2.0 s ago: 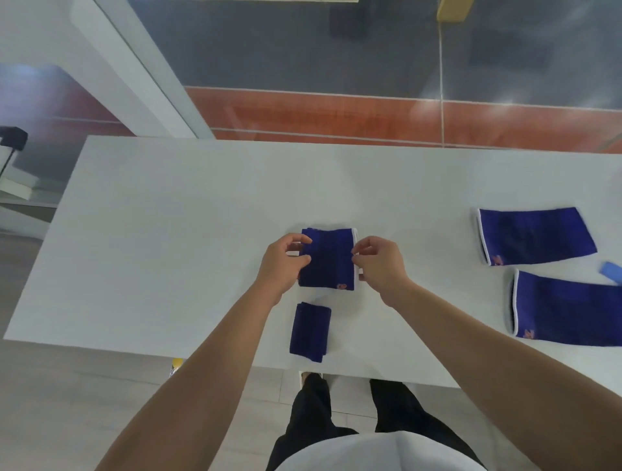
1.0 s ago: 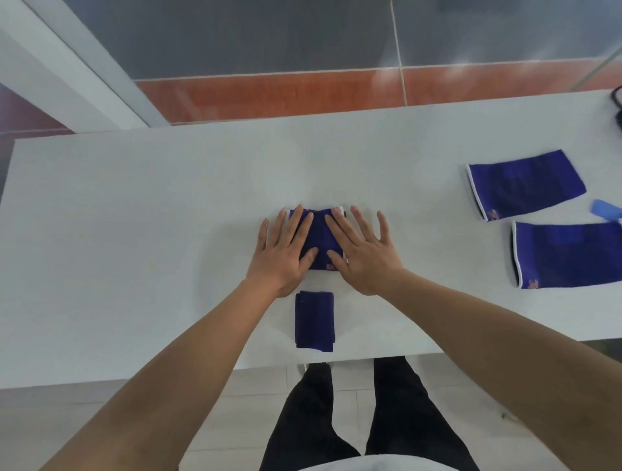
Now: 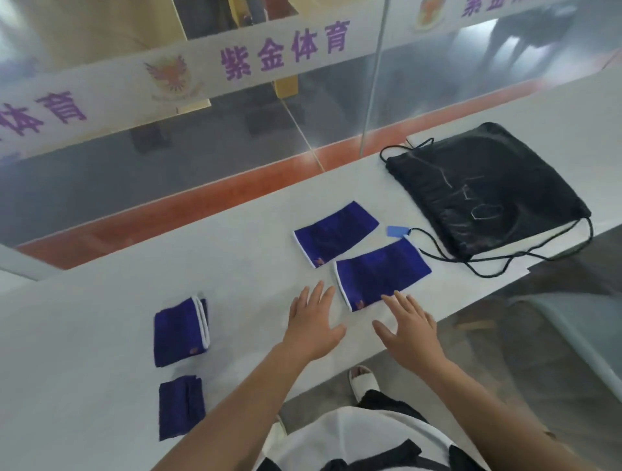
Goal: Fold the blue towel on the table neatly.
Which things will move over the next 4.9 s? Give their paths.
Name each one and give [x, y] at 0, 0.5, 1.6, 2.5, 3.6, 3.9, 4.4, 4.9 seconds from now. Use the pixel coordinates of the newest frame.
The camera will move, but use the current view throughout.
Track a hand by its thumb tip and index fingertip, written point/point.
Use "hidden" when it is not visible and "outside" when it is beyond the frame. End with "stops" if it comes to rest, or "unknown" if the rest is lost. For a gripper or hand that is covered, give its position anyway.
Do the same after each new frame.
blue towel with white trim: [382, 273] [371, 282] [306, 317] [290, 301] [308, 312] [313, 315] [309, 311] [301, 312]
left hand: [343, 321]/[331, 282] [366, 314]/[355, 288] [282, 316]/[271, 279] [258, 287]/[263, 276] [303, 309]/[301, 294] [310, 314]/[301, 288] [305, 311]/[295, 281] [286, 323]/[279, 317]
right hand: [375, 318]/[383, 292] [387, 289]/[380, 264] [341, 348]/[328, 309] [307, 349]/[299, 318] [329, 349]/[321, 312] [332, 350]/[325, 317] [330, 351]/[324, 316] [325, 335]/[316, 307]

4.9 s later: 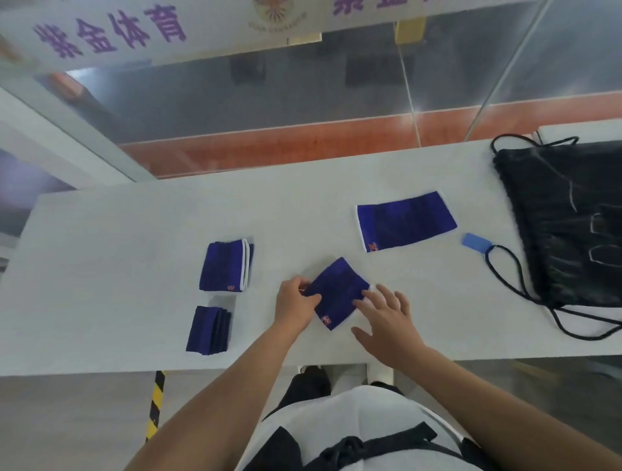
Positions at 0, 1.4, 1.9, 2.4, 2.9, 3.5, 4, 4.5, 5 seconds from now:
blue towel with white trim: [336, 292] [211, 261] [215, 265] [226, 265] stops
blue towel with white trim: [405, 221] [405, 221] [405, 221] [405, 221] [405, 221] [376, 267] [365, 280] [345, 273] [341, 261]
left hand: [319, 297]/[314, 289] [188, 260]/[184, 245] [197, 259]/[197, 238] [217, 269]/[215, 240] [351, 262]/[356, 228] [363, 282]/[354, 276] [357, 286]/[348, 257] [329, 264]/[318, 227] [324, 246]/[328, 238]
right hand: [352, 325]/[353, 293] [230, 258]/[236, 249] [228, 263]/[234, 247] [228, 274]/[236, 245] [375, 313]/[395, 290] [421, 301]/[429, 274] [380, 308]/[383, 278] [352, 307]/[351, 276] [329, 299]/[338, 270]

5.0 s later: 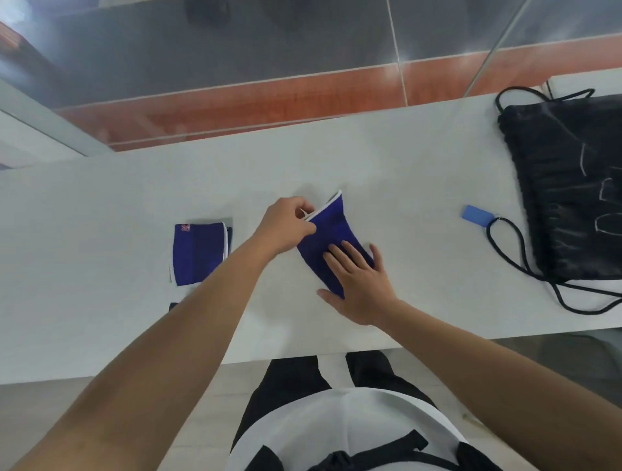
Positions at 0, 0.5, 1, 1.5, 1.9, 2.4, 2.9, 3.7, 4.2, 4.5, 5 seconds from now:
blue towel with white trim: [330, 243] [352, 256] [344, 262] [352, 261] [351, 259] [337, 263] [263, 297] [189, 255] [196, 253] [194, 253] [183, 257]
small stack of dark blue cloths: [173, 306] [173, 306] [173, 306] [173, 306] [173, 306] [173, 306] [173, 306] [173, 306] [173, 306] [173, 306] [186, 328]
left hand: [310, 229]/[315, 218] [347, 273]/[341, 267] [359, 280]/[355, 247] [354, 266]/[350, 232] [351, 267]/[349, 227] [325, 273]/[320, 259] [249, 315]/[238, 292] [162, 260]/[165, 243] [169, 259]/[174, 240] [168, 257]/[174, 240] [174, 329]/[167, 311]
right hand: [319, 287]/[327, 253] [361, 331]/[368, 294] [361, 318]/[368, 288] [363, 308]/[367, 275] [363, 307]/[363, 271] [370, 277]/[384, 253] [284, 293]/[277, 286] [209, 253]/[217, 241] [213, 250]/[221, 250] [210, 249]/[221, 249] [169, 333]/[211, 310]

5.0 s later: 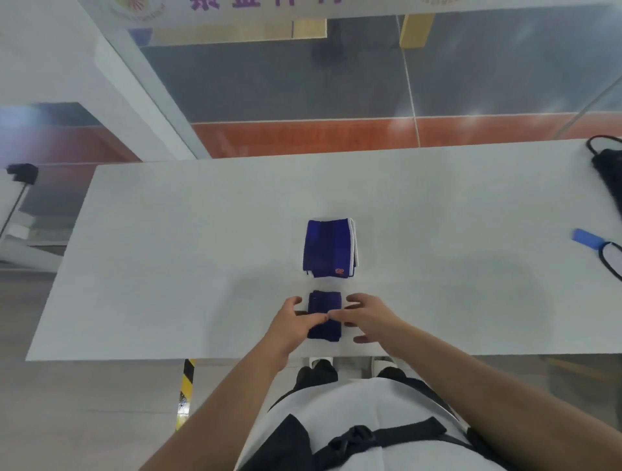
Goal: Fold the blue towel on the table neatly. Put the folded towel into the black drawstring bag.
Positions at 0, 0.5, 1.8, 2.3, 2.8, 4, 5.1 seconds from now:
blue towel with white trim: [328, 248] [328, 248] [328, 248] [337, 258] [396, 331] outside outside
small stack of dark blue cloths: [325, 316] [330, 320] [333, 243] [344, 253] [405, 331] outside outside
black drawstring bag: [610, 175] [610, 175] [610, 175] [610, 175] [610, 175] [610, 175] outside
left hand: [326, 313]/[303, 299] [335, 329]/[320, 314] [323, 229]/[304, 224] [341, 248]/[332, 233] [405, 324]/[409, 300] outside [613, 274]/[603, 247]
right hand: [327, 314]/[346, 302] [338, 325]/[339, 311] [340, 239]/[346, 238] [349, 250]/[372, 254] [409, 333]/[434, 349] outside outside

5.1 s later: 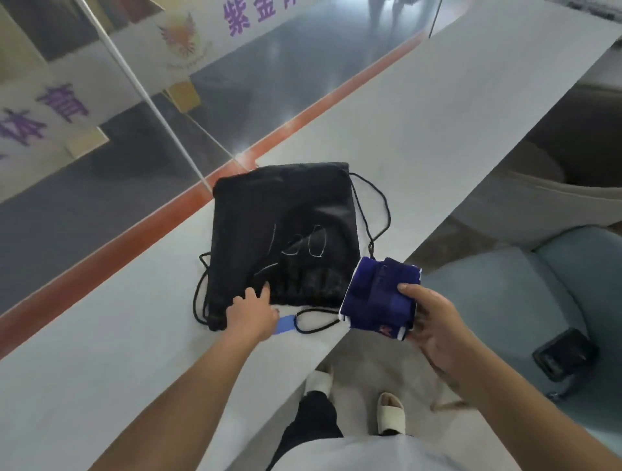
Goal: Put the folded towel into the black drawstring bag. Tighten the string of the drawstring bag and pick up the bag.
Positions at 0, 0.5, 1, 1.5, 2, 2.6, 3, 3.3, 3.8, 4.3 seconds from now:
blue towel with white trim: [379, 298] [420, 319] [361, 318] [298, 265] [273, 268] hidden hidden hidden hidden hidden
small stack of dark blue cloths: [392, 292] [434, 311] [371, 310] [317, 250] [284, 263] hidden hidden hidden hidden hidden
black drawstring bag: [282, 241] [269, 294] [265, 282] [227, 277] [224, 268] [218, 260] [240, 270] [251, 274] [247, 268] [210, 217]
left hand: [274, 306]/[264, 282] [315, 325]/[333, 299] [294, 294]/[299, 247] [253, 304]/[262, 247] [257, 286]/[257, 226] [269, 316]/[284, 262] [272, 353]/[223, 338] [271, 396]/[241, 361] [216, 379]/[214, 366] outside
right hand: [397, 288]/[391, 288] [442, 308]/[431, 305] [374, 310]/[373, 308] [320, 253]/[309, 261] [286, 262]/[282, 263] [286, 282]/[297, 281] [349, 265]/[322, 231] [356, 251]/[338, 244] [330, 201]/[336, 212] outside/[317, 2]

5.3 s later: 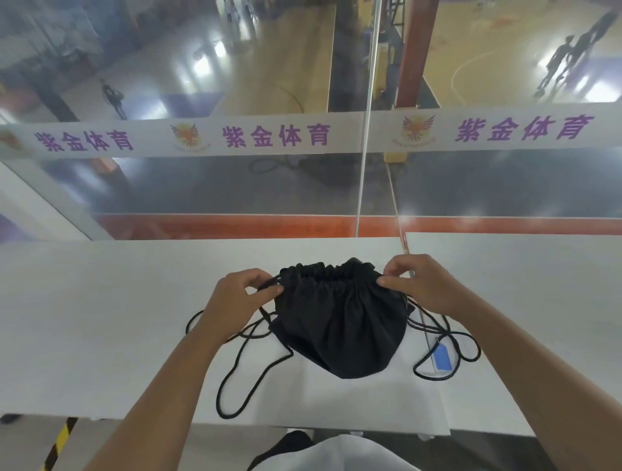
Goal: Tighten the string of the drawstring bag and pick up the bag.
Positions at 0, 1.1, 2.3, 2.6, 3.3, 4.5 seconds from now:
black drawstring bag: [340, 317] [333, 321] [319, 324] outside hidden hidden
left hand: [280, 286]/[279, 290] [254, 275]/[262, 277] [261, 292]/[271, 277] [289, 373]/[296, 360] unknown
right hand: [379, 278]/[385, 286] [413, 272]/[401, 274] [406, 347]/[394, 335] outside unknown

